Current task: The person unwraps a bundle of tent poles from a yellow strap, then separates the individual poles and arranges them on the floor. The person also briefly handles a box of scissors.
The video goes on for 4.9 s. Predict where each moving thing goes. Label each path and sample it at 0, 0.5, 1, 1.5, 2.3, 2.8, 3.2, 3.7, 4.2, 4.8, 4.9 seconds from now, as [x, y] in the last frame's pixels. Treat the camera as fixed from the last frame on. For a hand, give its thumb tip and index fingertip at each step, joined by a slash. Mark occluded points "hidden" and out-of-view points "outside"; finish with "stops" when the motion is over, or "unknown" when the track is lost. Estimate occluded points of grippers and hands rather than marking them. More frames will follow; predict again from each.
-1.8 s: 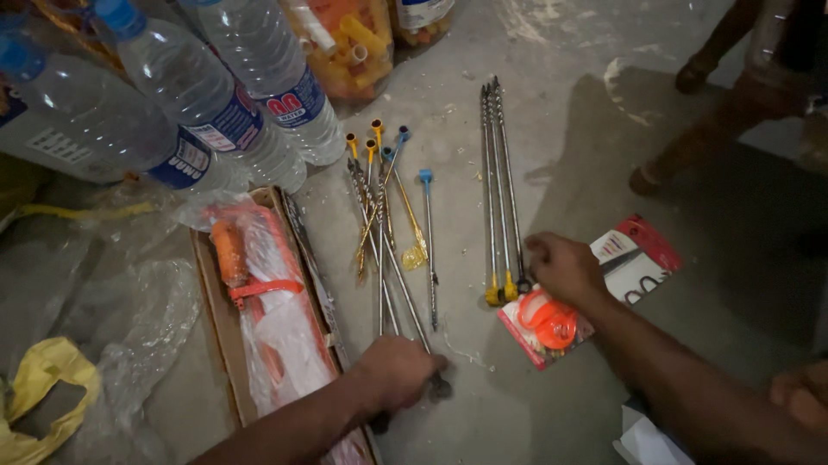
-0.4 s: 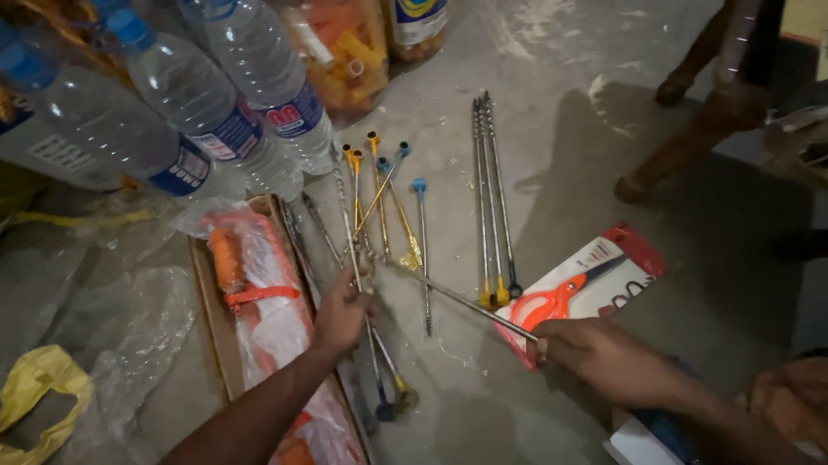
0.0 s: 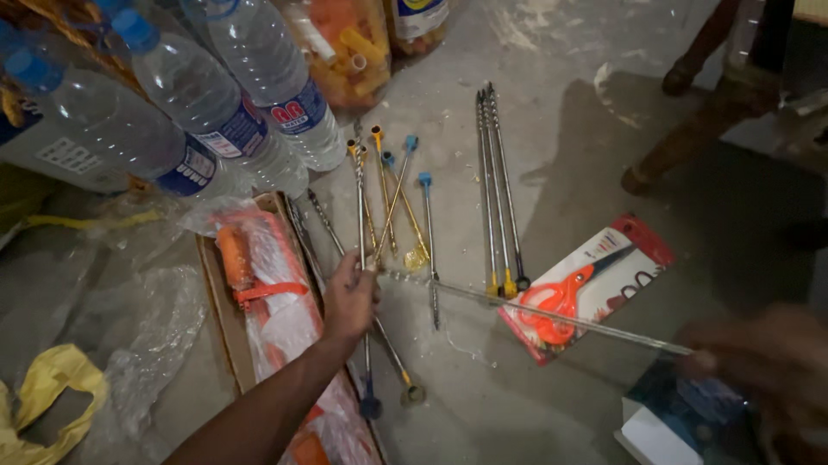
long steel auger bit with black eye: [543, 314] [520, 194] [487, 195] stops
long steel auger bit with navy eye: [364, 265] [387, 256] [403, 272] [428, 290] [473, 197] stops
left hand: [373, 271]/[375, 255] [395, 263]/[396, 243] [407, 285]/[409, 265] [430, 276]/[425, 257] [386, 210]/[387, 192] [377, 241]/[380, 224] [385, 263]/[378, 262] [398, 248]/[390, 244] [423, 246]/[414, 251] stops
right hand: [673, 374]/[653, 364] [527, 260]/[520, 265] [484, 277]/[498, 249] [464, 302]/[463, 295] [498, 288]/[494, 274] [506, 276]/[514, 268] [504, 282]/[513, 262] [502, 291]/[503, 281] [486, 304]/[478, 297] [487, 322]/[477, 314] [487, 328]/[477, 319]

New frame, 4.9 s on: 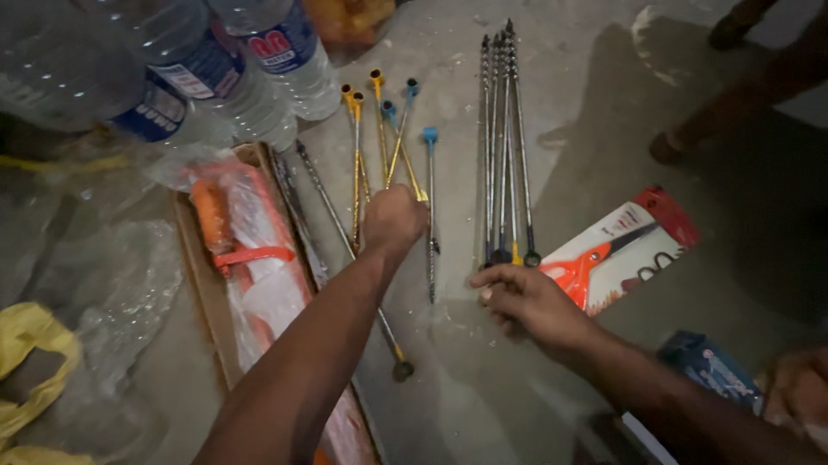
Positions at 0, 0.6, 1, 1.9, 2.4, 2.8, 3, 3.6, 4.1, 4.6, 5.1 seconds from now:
short blue-eyed auger bit with loose yellow wrap: [410, 169] [405, 202] [464, 192] [465, 214] [463, 226] [464, 221] [460, 221] [481, 208] [465, 215] [466, 216] [451, 209]
short gold auger bit with blue eye: [396, 151] [394, 169] [383, 189] stops
left hand: [419, 206]/[408, 207] [401, 227]/[398, 238] [417, 264]/[417, 264] [395, 226]/[419, 213] [430, 220]/[433, 220] [390, 192]/[394, 205] [385, 181]/[390, 201] [366, 159]/[370, 175] [433, 221]/[432, 165] [429, 206]/[432, 215] [416, 184]/[416, 201]
right hand: [488, 298]/[477, 289] [491, 273]/[477, 261] [467, 257]/[467, 205] [513, 239]/[512, 224] [507, 257]/[492, 261] [513, 261]/[492, 258] [511, 261]/[492, 246] [518, 254]/[515, 236] [510, 262]/[497, 255] [511, 267]/[505, 261] [486, 260]/[484, 246]

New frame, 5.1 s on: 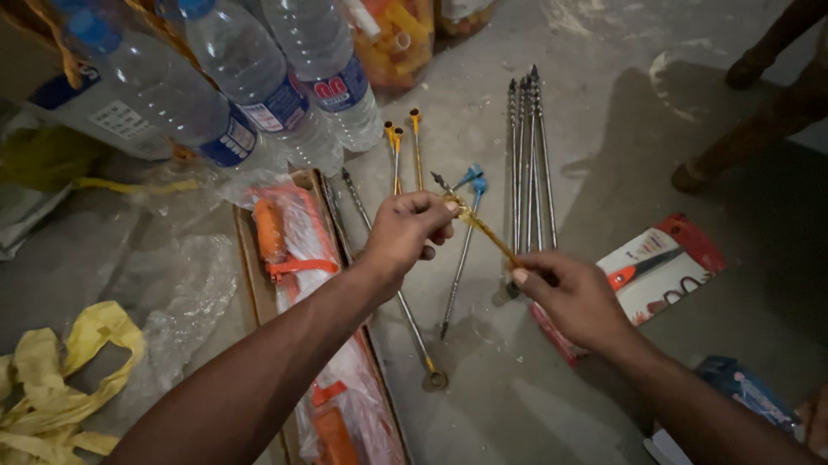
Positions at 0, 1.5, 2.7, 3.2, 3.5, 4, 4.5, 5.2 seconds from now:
short blue-eyed auger bit with loose yellow wrap: [484, 230] [473, 307] [446, 278] [444, 282] [442, 281] [442, 281] [442, 281] [450, 269]
left hand: [453, 207]/[452, 222] [459, 237]/[454, 245] [436, 310]/[427, 304] [441, 331]/[435, 326] [466, 312]/[455, 309] [453, 310]/[484, 317] [435, 270]/[424, 288] [445, 302]/[438, 303]
right hand: [516, 279]/[514, 267] [476, 367]/[480, 360] [492, 400]/[485, 389] [485, 404]/[481, 392] [485, 402]/[477, 392] [484, 400]/[481, 390] [486, 400]/[482, 392] [492, 389]/[483, 380]

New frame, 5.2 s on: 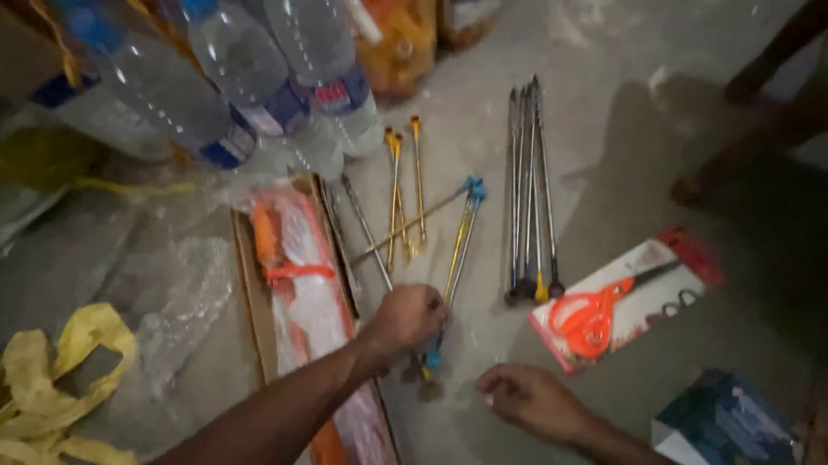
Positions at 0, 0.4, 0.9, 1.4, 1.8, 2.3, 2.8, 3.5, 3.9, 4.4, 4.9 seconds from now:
long steel auger bit with yellow eye: [387, 282] [387, 282] [388, 280] [373, 328] [497, 286] [542, 177] [533, 199] stops
short silver auger bit with blue eye: [462, 258] [462, 258] [462, 258] [462, 258] [462, 258] [462, 258] [463, 260] [403, 254] [400, 226] [400, 245] [433, 231]
short gold auger bit with blue eye: [415, 221] [415, 221] [415, 221] [415, 221] [415, 221] [415, 221] [415, 221] [413, 187] [434, 191] [503, 110] [415, 215]
left hand: [444, 311]/[437, 311] [439, 298]/[433, 300] [404, 298]/[395, 302] [385, 310]/[384, 320] [505, 298]/[509, 317] [539, 239]/[530, 241] [452, 276]/[444, 260] [419, 245]/[427, 253] [418, 236]/[427, 232] [405, 247]/[402, 261] [400, 220]/[418, 233]
right hand: [490, 400]/[480, 390] [513, 352]/[501, 341] [502, 381]/[496, 369] outside [515, 425]/[478, 425] [535, 280]/[532, 282] [525, 288]/[543, 273] [465, 190]/[461, 163] [484, 221]/[482, 194] [503, 186]/[499, 182] [465, 257]/[462, 260]

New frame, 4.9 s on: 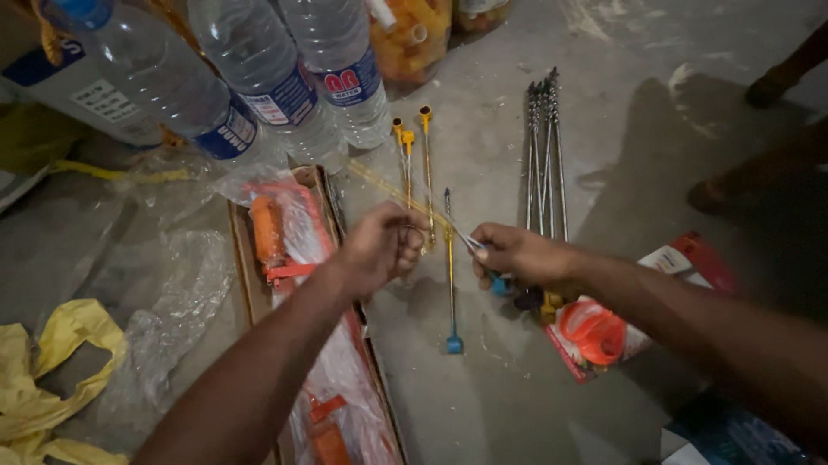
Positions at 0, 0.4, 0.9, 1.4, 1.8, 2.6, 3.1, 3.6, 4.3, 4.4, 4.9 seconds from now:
short blue-eyed auger bit with loose yellow wrap: [452, 269] [452, 269] [452, 269] [452, 269] [456, 257] [485, 208] [503, 163] stops
short silver auger bit with blue eye: [446, 230] [490, 150] [479, 162] [478, 170] stops
short gold auger bit with blue eye: [424, 211] [497, 152] [493, 162] [490, 169] stops
short gold auger bit with yellow eye: [409, 198] [409, 198] [409, 198] [409, 198] [409, 198] [409, 198] [408, 202] [411, 200] [435, 210] [439, 227] [443, 253]
left hand: [408, 215]/[426, 229] [498, 212]/[502, 214] [490, 236]/[481, 228] [452, 261]/[440, 255] [464, 260]/[451, 260] [434, 224]/[433, 228] [427, 242]/[417, 228] [414, 243]/[405, 229] [397, 247]/[395, 244] [377, 244]/[382, 235] [380, 207]/[392, 212]
right hand: [475, 255]/[471, 258] [505, 200]/[503, 197] [495, 223]/[493, 229] [502, 229]/[508, 210] [479, 271]/[477, 274] [481, 283]/[480, 284] [508, 215]/[511, 207] [515, 211]/[515, 202] [501, 199]/[499, 145] [490, 217]/[482, 164] [469, 291]/[467, 292]

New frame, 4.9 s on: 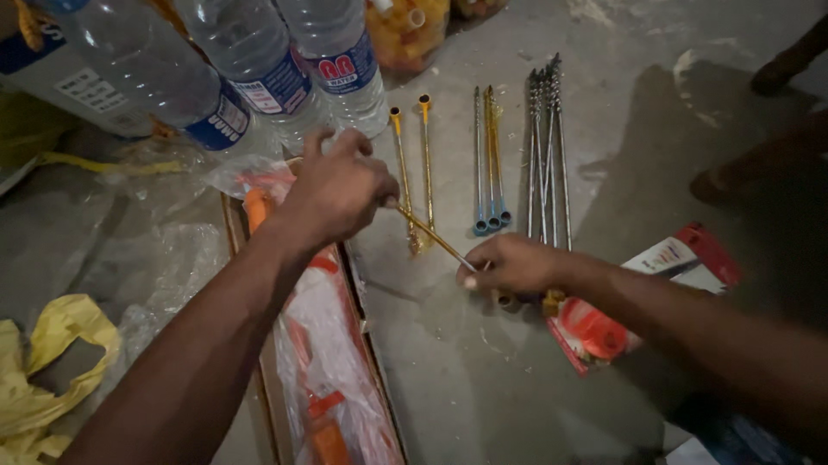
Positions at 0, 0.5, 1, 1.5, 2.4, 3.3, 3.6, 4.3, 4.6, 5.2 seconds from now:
short gold auger bit with yellow eye: [442, 243] [487, 182] [511, 159] [509, 157] [509, 157] [509, 157] [509, 157] [509, 157] [508, 160] [496, 173]
pair of short gold auger bits with yellow eyes: [417, 174] [417, 174] [418, 173] [414, 181] [433, 182] [471, 171] [462, 182] [458, 174] [463, 162] [459, 167]
left hand: [378, 197]/[391, 202] [400, 178]/[404, 150] [429, 224]/[423, 211] [400, 222]/[381, 208] [434, 213]/[419, 201] [442, 188]/[449, 195] [469, 201]/[477, 211] [473, 181]/[476, 195] [469, 185]/[459, 179] [469, 217]/[460, 203]
right hand: [469, 281]/[466, 282] [495, 225]/[497, 226] [518, 201]/[524, 192] [520, 186]/[524, 168] [505, 200]/[489, 150] [464, 207]/[467, 221] [479, 214]/[484, 230] [470, 179]/[469, 198] [506, 192]/[512, 174] [508, 223]/[505, 218]

